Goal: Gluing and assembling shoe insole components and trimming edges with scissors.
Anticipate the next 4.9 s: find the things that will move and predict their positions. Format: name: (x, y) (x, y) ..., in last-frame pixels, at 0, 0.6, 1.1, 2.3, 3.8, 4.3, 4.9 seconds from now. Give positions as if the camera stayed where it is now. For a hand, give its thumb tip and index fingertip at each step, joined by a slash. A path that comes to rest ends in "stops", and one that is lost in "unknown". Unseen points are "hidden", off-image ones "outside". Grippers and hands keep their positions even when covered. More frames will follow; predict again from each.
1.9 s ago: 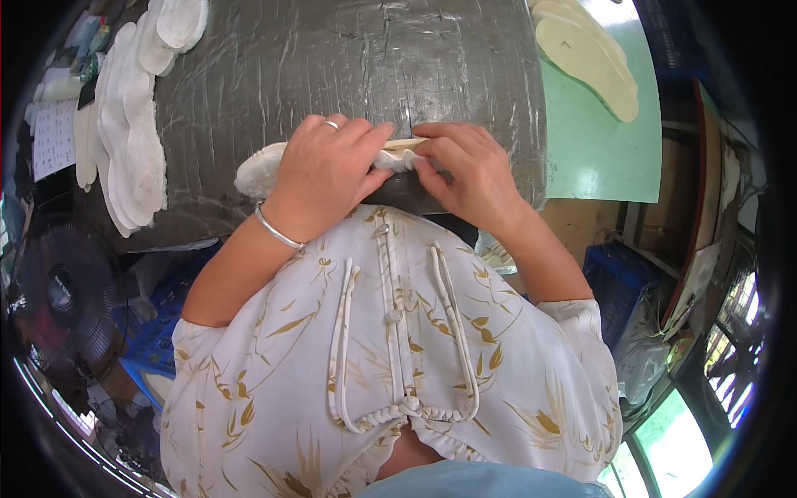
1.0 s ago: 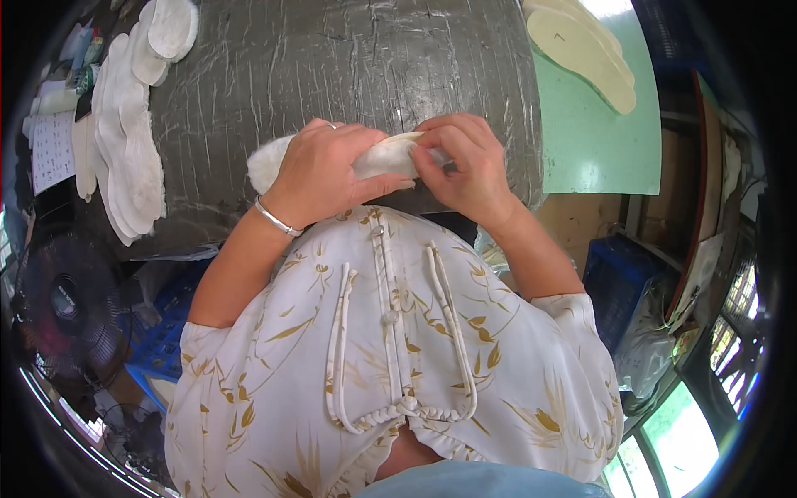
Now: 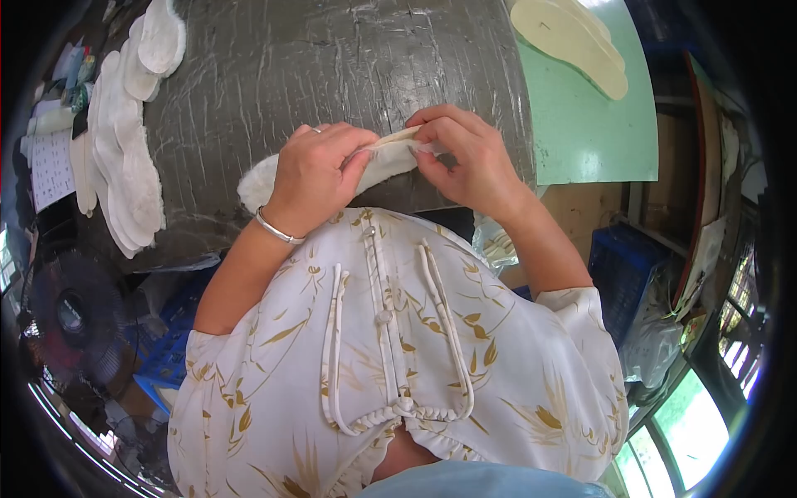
left hand: (369, 154)/(372, 147) (366, 155)/(372, 145) (371, 156)/(377, 144) (372, 156)/(381, 134) (361, 150)/(367, 129) (367, 151)/(380, 131) (368, 146)/(380, 127)
right hand: (418, 158)/(426, 145) (416, 157)/(412, 142) (415, 156)/(417, 152) (420, 152)/(416, 135) (407, 162)/(405, 151) (409, 152)/(407, 145) (425, 144)/(420, 122)

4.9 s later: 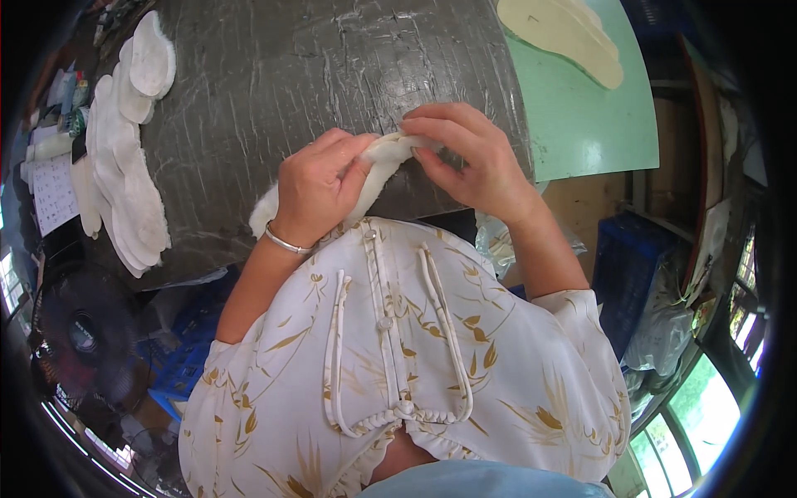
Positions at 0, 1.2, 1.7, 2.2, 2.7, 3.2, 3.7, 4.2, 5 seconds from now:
cream insole with white fur lining: (355, 181) (355, 183) (345, 186) (335, 173) (338, 172) (333, 159) (326, 148) stops
left hand: (362, 157)/(373, 137) (364, 156)/(367, 143) (370, 168)/(374, 154) (371, 156)/(377, 140) (365, 159)/(372, 140) (355, 146)/(363, 125) (343, 148)/(357, 128) (339, 143)/(347, 125) (325, 123)/(323, 100)
right hand: (419, 152)/(411, 131) (419, 143)/(423, 136) (423, 139)/(431, 135) (415, 156)/(427, 120) (423, 160)/(428, 150) (411, 155)/(410, 111) (414, 155)/(422, 148) (414, 146)/(410, 128) (375, 117)/(370, 88)

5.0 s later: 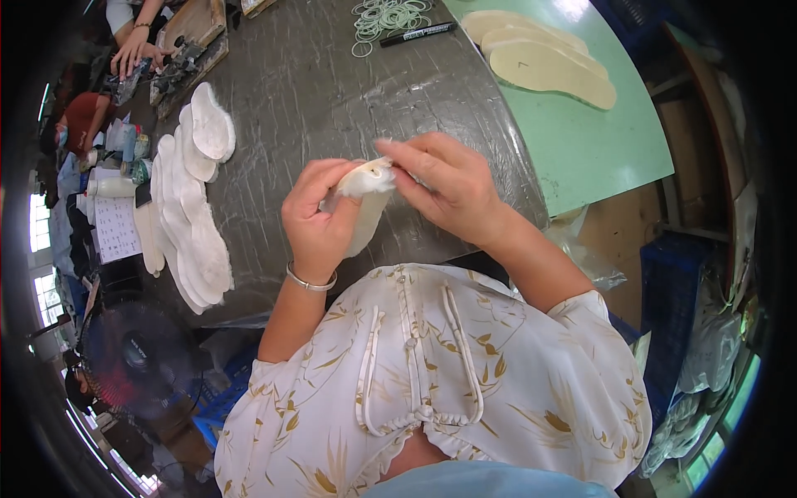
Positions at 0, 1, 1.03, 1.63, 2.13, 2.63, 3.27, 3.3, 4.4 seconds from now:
cream insole with white fur lining: (364, 205) (348, 195) (349, 195) (324, 147) (364, 121) (420, 126) (433, 119) (429, 121) (408, 161)
left hand: (361, 185)/(358, 167) (333, 153)/(336, 145) (331, 152)/(335, 144) (290, 122)/(289, 103) (404, 173)/(398, 139) (369, 160)/(377, 140) (362, 143)/(364, 121) (361, 148)/(361, 123) (424, 107)/(430, 109)
right hand: (396, 177)/(387, 156) (374, 157)/(370, 106) (370, 168)/(366, 111) (332, 107)/(317, 105) (427, 97)/(414, 92) (493, 67)/(480, 59) (508, 80)/(501, 78) (507, 80)/(500, 78) (444, 95)/(437, 98)

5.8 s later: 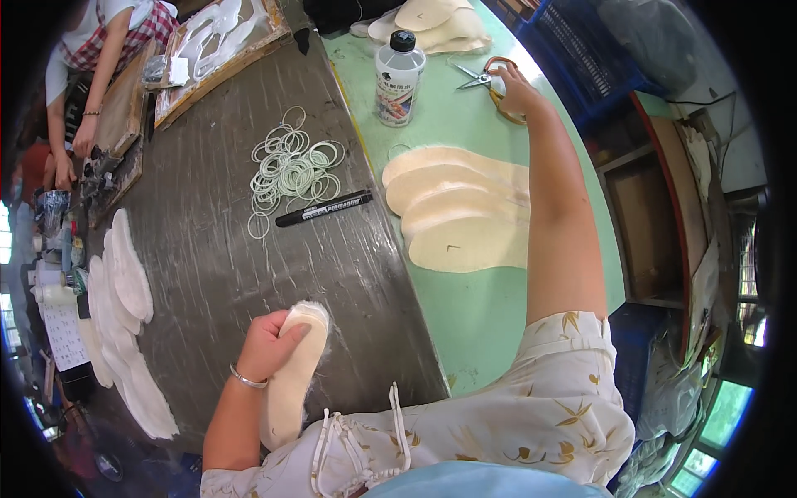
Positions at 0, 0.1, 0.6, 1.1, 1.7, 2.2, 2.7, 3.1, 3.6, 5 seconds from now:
cream insole with white fur lining: (294, 373) (294, 373) (289, 379) (312, 405) (350, 444) (357, 448) (352, 453) (354, 457) (357, 462) (415, 457)
yellow-handled scissors: (491, 81) (492, 80) (539, 116) (425, 419) (396, 451) (396, 454) (402, 451) (412, 463) (418, 463) (491, 486)
left hand: (306, 328)/(309, 323) (307, 329)/(311, 324) (303, 325)/(310, 318) (298, 362)/(308, 341) (333, 417)/(345, 388) (334, 424)/(347, 397) (335, 432)/(351, 405) unknown
right hand: (506, 100)/(500, 71) (507, 98)/(501, 69) (559, 139)/(562, 125) (413, 429)/(420, 393) (378, 463)/(381, 423) (378, 470)/(387, 424) (383, 456)/(395, 430) (392, 473)/(401, 421) (399, 462)/(414, 436) (474, 483)/(482, 451)

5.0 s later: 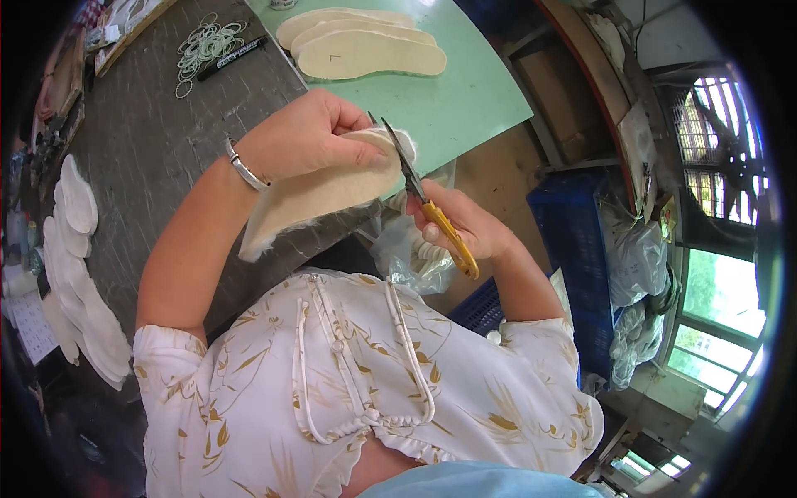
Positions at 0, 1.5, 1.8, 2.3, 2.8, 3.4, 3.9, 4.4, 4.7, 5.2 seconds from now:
cream insole with white fur lining: (326, 189) (338, 214) (338, 214) (333, 208) (299, 155) (273, 153) (280, 152) (281, 142) (282, 138) (257, 108)
yellow-handled scissors: (423, 199) (450, 227) (446, 228) (439, 215) (384, 168) (349, 160) (363, 161) (335, 151) (329, 146) (402, 75)
left hand: (381, 163)/(369, 158) (385, 207)/(373, 198) (387, 209)/(376, 199) (373, 201)/(365, 191) (284, 124)/(297, 98) (232, 120)/(242, 89) (250, 118)/(257, 89) (228, 98)/(234, 65) (229, 97)/(232, 68) (234, 73)/(246, 44)
right hand: (414, 235)/(415, 213) (453, 261)/(455, 241) (450, 262)/(447, 239) (442, 248)/(445, 230) (379, 227)/(378, 174) (337, 229)/(364, 144) (348, 225)/(380, 155) (314, 218)/(347, 135) (308, 219)/(342, 146) (338, 117)/(351, 103)

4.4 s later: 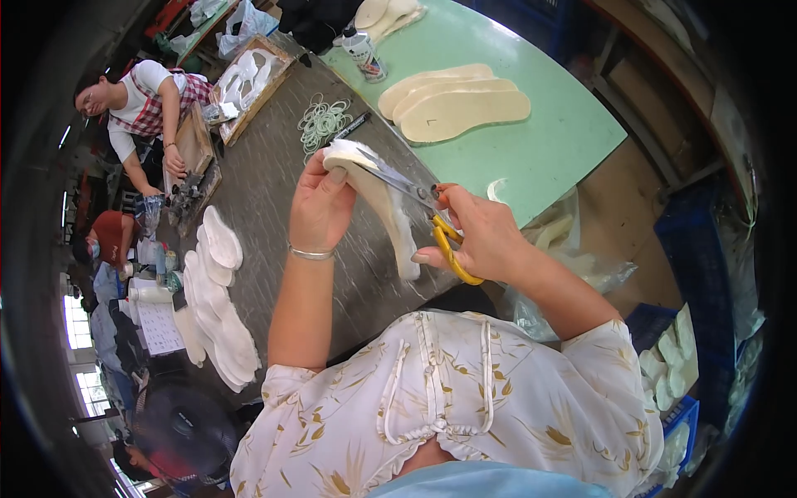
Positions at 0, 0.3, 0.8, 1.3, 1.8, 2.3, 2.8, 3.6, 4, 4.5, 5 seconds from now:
cream insole with white fur lining: (384, 205) (385, 202) (359, 182) (357, 183) (379, 193) (435, 163) (473, 181) (460, 117) (463, 113) (445, 104) (452, 93)
yellow-handled scissors: (431, 208) (425, 204) (463, 138) (382, 100) (412, 80) (534, 93) (564, 138) (484, 185) (590, 174) (498, 77) (518, 138)
white crescent-shaped fur scrap: (493, 189) (493, 189) (493, 189) (493, 189) (493, 189) (493, 189) (493, 189) (585, 123) (619, 98) hidden hidden
left hand: (337, 176)/(336, 151) (338, 174)/(335, 153) (336, 158)/(340, 134) (346, 185)/(335, 150) (376, 221)/(377, 196) (371, 199)/(377, 185) (411, 193)/(411, 176) (457, 135)/(459, 121) (470, 137)/(473, 126) (450, 147)/(450, 126) (432, 116)/(413, 90)
right hand: (418, 263)/(440, 193) (411, 264)/(439, 203) (420, 182)/(431, 168) (350, 140)/(360, 125) (385, 120)/(396, 105) (507, 105)/(515, 101) (546, 150)/(552, 148) (481, 200)/(482, 194) (574, 175)/(578, 176) (497, 93)/(503, 87) (510, 152)/(522, 149)

